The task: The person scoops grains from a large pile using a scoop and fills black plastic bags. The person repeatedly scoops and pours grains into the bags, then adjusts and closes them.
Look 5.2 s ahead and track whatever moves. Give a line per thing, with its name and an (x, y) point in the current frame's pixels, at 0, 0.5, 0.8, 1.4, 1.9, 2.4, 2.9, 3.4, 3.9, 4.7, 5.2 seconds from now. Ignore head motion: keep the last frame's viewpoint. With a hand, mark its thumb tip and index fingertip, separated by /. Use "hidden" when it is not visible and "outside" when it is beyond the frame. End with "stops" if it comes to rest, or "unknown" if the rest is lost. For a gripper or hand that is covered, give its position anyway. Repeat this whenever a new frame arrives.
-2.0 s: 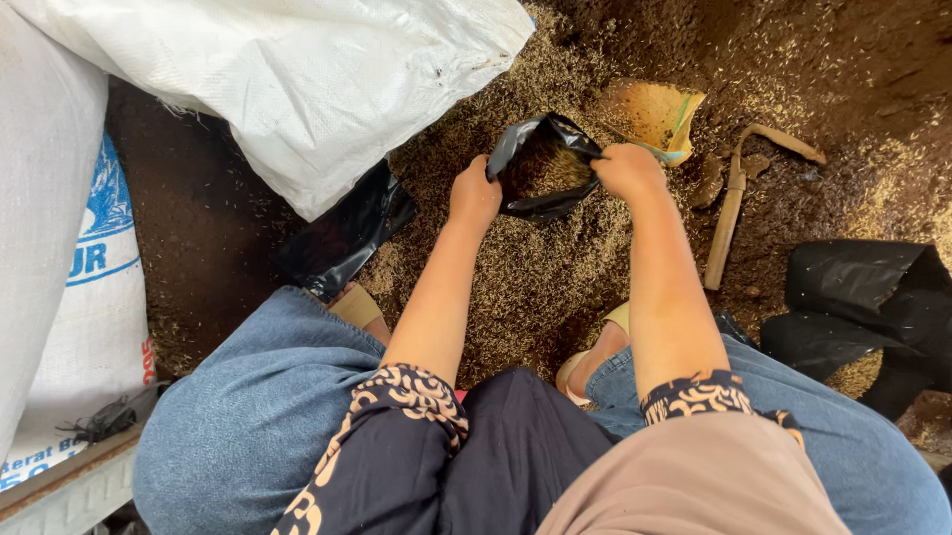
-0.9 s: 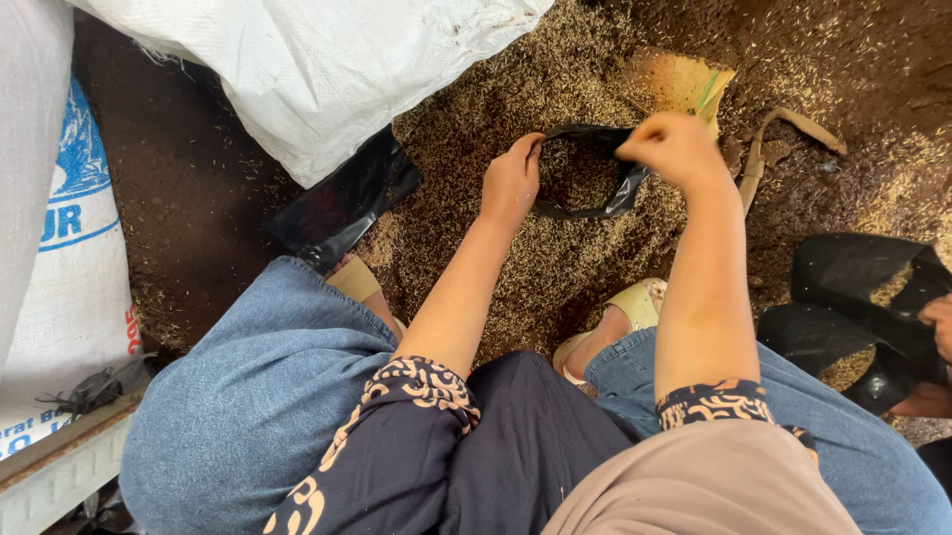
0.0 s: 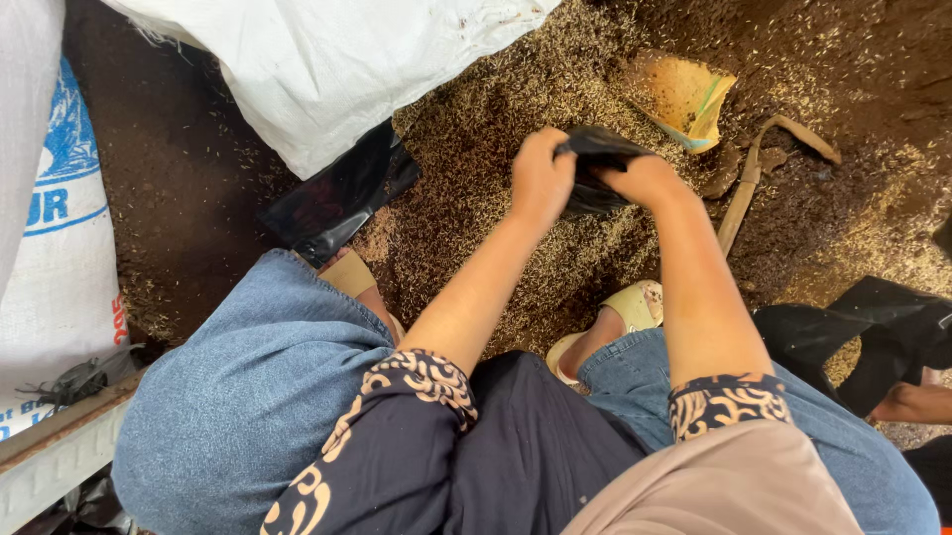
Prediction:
black plastic bag: (598, 168) (599, 168) (586, 191) (586, 171) (578, 183) (569, 159) (580, 168) (605, 186) (596, 165) (586, 176) (586, 167)
left hand: (567, 156)/(569, 155) (556, 132)/(547, 133) (553, 169)/(545, 149) (593, 197)/(589, 192) (535, 169)/(517, 157) (577, 191)/(564, 174) (563, 192)/(556, 185) (604, 137)/(606, 87) (543, 176)/(541, 177) (554, 146)/(545, 144) (559, 146)/(556, 132)
right hand: (596, 188)/(602, 170) (584, 204)/(585, 191) (576, 182)/(562, 171) (599, 157)/(573, 159) (617, 152)/(568, 148) (581, 199)/(580, 181) (558, 194)/(553, 173) (646, 170)/(673, 183) (642, 141)/(637, 132) (647, 160)/(641, 153) (581, 177)/(564, 163)

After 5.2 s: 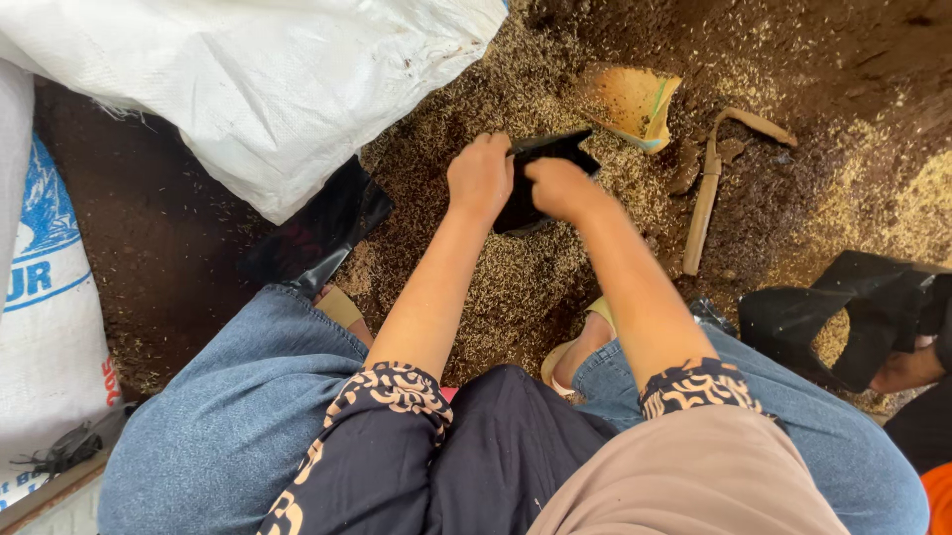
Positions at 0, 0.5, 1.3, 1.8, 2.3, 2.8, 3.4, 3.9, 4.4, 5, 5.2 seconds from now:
black plastic bag: (541, 175) (551, 189) (553, 188) (545, 174) (552, 175) (525, 191) (541, 195) (533, 188) (556, 189) (543, 170) (559, 179)
left hand: (511, 159)/(507, 145) (565, 232)/(569, 227) (504, 153)/(494, 156) (545, 190)/(530, 158) (553, 201)/(555, 196) (476, 161)/(477, 175) (488, 182)/(487, 176) (489, 171)/(474, 167) (524, 174)/(525, 173) (484, 174)/(475, 179) (479, 161)/(470, 173)
right hand: (539, 185)/(522, 174) (582, 212)/(576, 195) (534, 205)/(535, 169) (567, 199)/(564, 178) (544, 210)/(549, 208) (577, 152)/(569, 160) (518, 157)/(539, 149) (520, 110)/(535, 98) (578, 203)/(584, 209) (584, 177)/(590, 180) (656, 117)/(642, 145)

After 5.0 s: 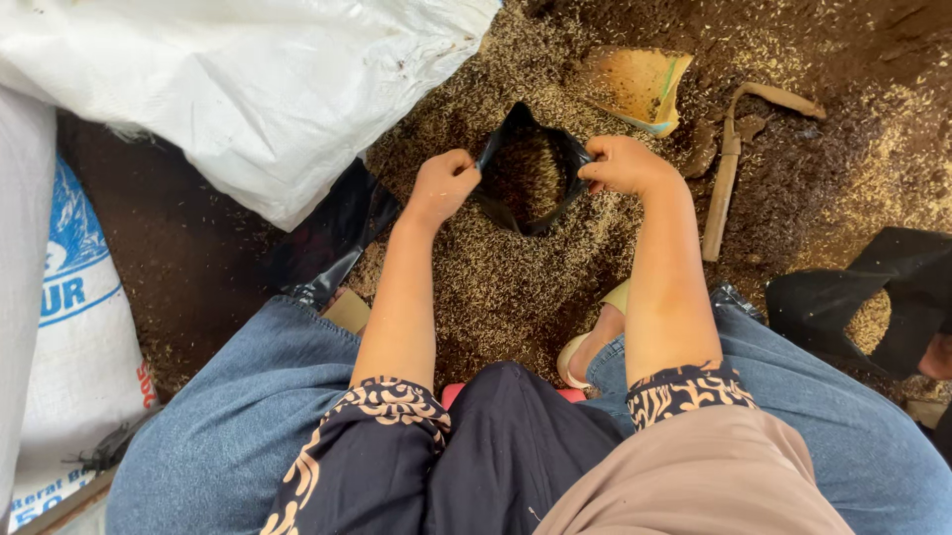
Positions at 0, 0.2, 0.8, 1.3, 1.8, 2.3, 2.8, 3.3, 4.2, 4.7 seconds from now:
yellow plastic scoop: (640, 89) (635, 86) (651, 101) (615, 92) (601, 98) (690, 60) (640, 150) (599, 160) (662, 137) (617, 103)
left hand: (474, 178)/(466, 185) (469, 166)/(462, 178) (473, 146)/(431, 136) (498, 113)/(447, 112) (566, 61)/(564, 71) (536, 145)/(506, 115) (531, 220)/(496, 146) (520, 205)/(512, 152) (456, 158)/(429, 156) (549, 69)/(547, 82)
right hand: (577, 173)/(585, 174) (650, 103)/(641, 133) (661, 116)/(674, 113) (645, 118)/(662, 58) (616, 82)/(632, 67) (715, 50)/(715, 56) (680, 143)/(706, 135) (590, 157)/(662, 117) (663, 135)/(723, 123) (631, 107)/(656, 91)

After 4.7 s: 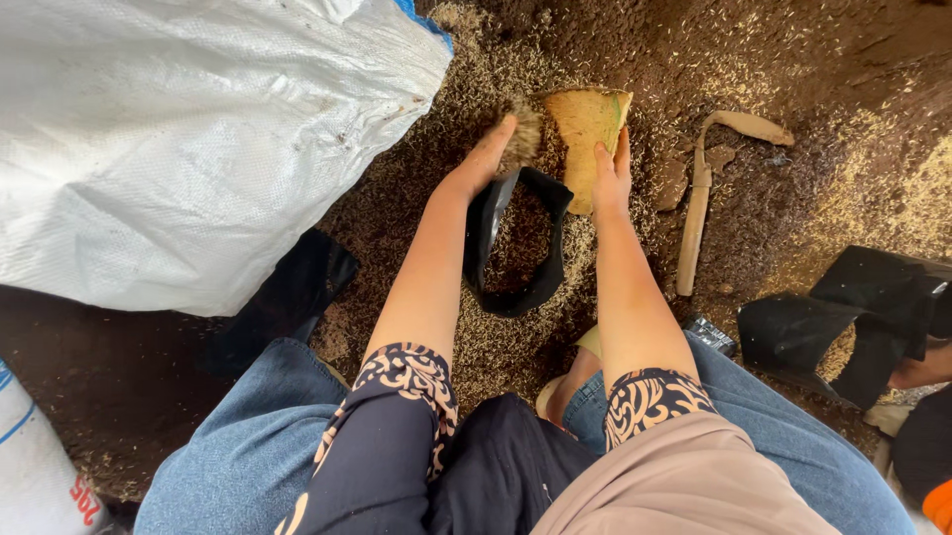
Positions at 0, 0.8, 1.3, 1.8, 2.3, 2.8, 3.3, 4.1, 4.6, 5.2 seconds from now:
black plastic bag: (516, 241) (515, 222) (529, 230) (507, 224) (494, 219) (489, 225) (495, 193) (517, 203) (528, 211) (534, 212)
yellow plastic scoop: (586, 141) (650, 156) (635, 165) (573, 117) stops
left hand: (512, 116)/(513, 121) (489, 219)/(476, 202) (490, 194)/(480, 190) (458, 211)/(452, 219) (418, 203)/(415, 217) (433, 180)/(423, 177) (444, 205)/(443, 217) (518, 253)/(515, 258) (460, 221)/(463, 227) (459, 215)/(471, 201)
right hand: (601, 144)/(626, 124) (675, 174)/(715, 144) (629, 217)/(728, 174) (556, 204)/(570, 209) (557, 204)/(556, 194) (538, 174)/(548, 178) (560, 189)/(567, 199) (529, 214)/(520, 192) (516, 217)/(513, 195) (538, 193)/(516, 191)

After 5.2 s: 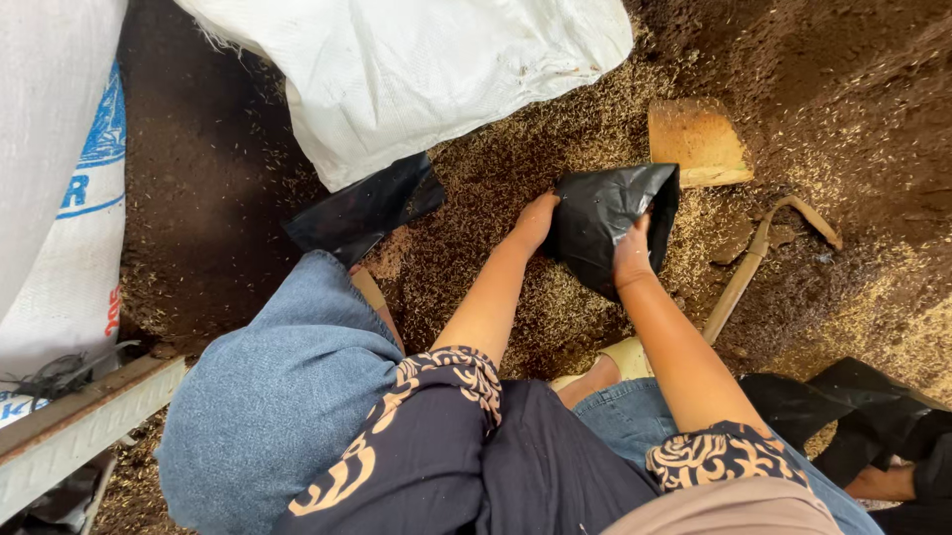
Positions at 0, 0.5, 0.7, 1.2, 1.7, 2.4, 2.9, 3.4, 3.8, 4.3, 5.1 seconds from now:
black plastic bag: (613, 223) (619, 217) (614, 217) (612, 217) (614, 220) (606, 232) (604, 226) (591, 244) (593, 247) (602, 246) (599, 229)
left hand: (552, 198)/(559, 193) (633, 232)/(603, 193) (602, 221)/(593, 208) (593, 243)/(590, 206) (588, 219)/(578, 209) (587, 183)/(580, 181) (554, 217)/(554, 160) (593, 243)/(598, 245) (601, 266)/(606, 266) (643, 173)/(605, 190) (564, 211)/(549, 186)
right hand: (626, 206)/(604, 199) (607, 202)/(585, 195) (609, 202)/(591, 196) (600, 212)/(588, 205) (577, 214)/(570, 214) (642, 247)/(643, 247) (620, 208)/(628, 223) (575, 268)/(586, 253) (563, 283)/(570, 273) (563, 263)/(588, 233) (585, 215)/(582, 222)

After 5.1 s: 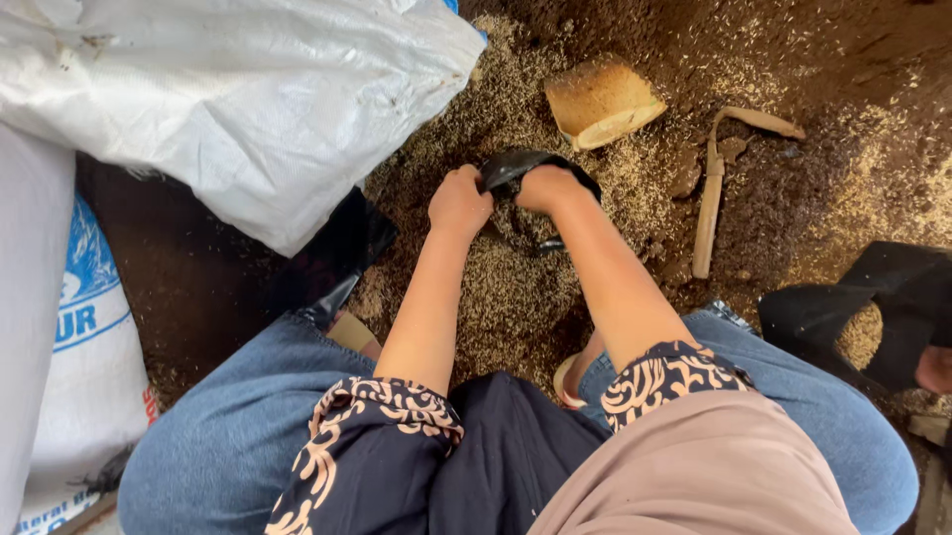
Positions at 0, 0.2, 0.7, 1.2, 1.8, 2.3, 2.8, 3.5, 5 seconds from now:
black plastic bag: (535, 198) (541, 189) (532, 202) (542, 198) (757, 208) (935, 229) hidden hidden hidden
black plastic bag: (330, 260) (330, 260) (330, 260) (330, 260) (330, 260) (330, 260) (330, 260) (350, 223) (407, 230)
left hand: (489, 195)/(472, 178) (501, 219)/(476, 238) (477, 183)/(471, 187) (493, 193)/(488, 201) (493, 169)/(493, 175) (495, 205)/(490, 202) (442, 228)/(439, 225) (322, 247)/(320, 243) (379, 198)/(396, 206)
right hand: (518, 190)/(522, 196) (583, 166)/(575, 169) (579, 190)/(596, 214) (515, 219)/(518, 214) (843, 182)/(855, 174) (913, 255)/(916, 265) (745, 133)/(748, 120) (404, 215)/(408, 200) (407, 219)/(399, 205)

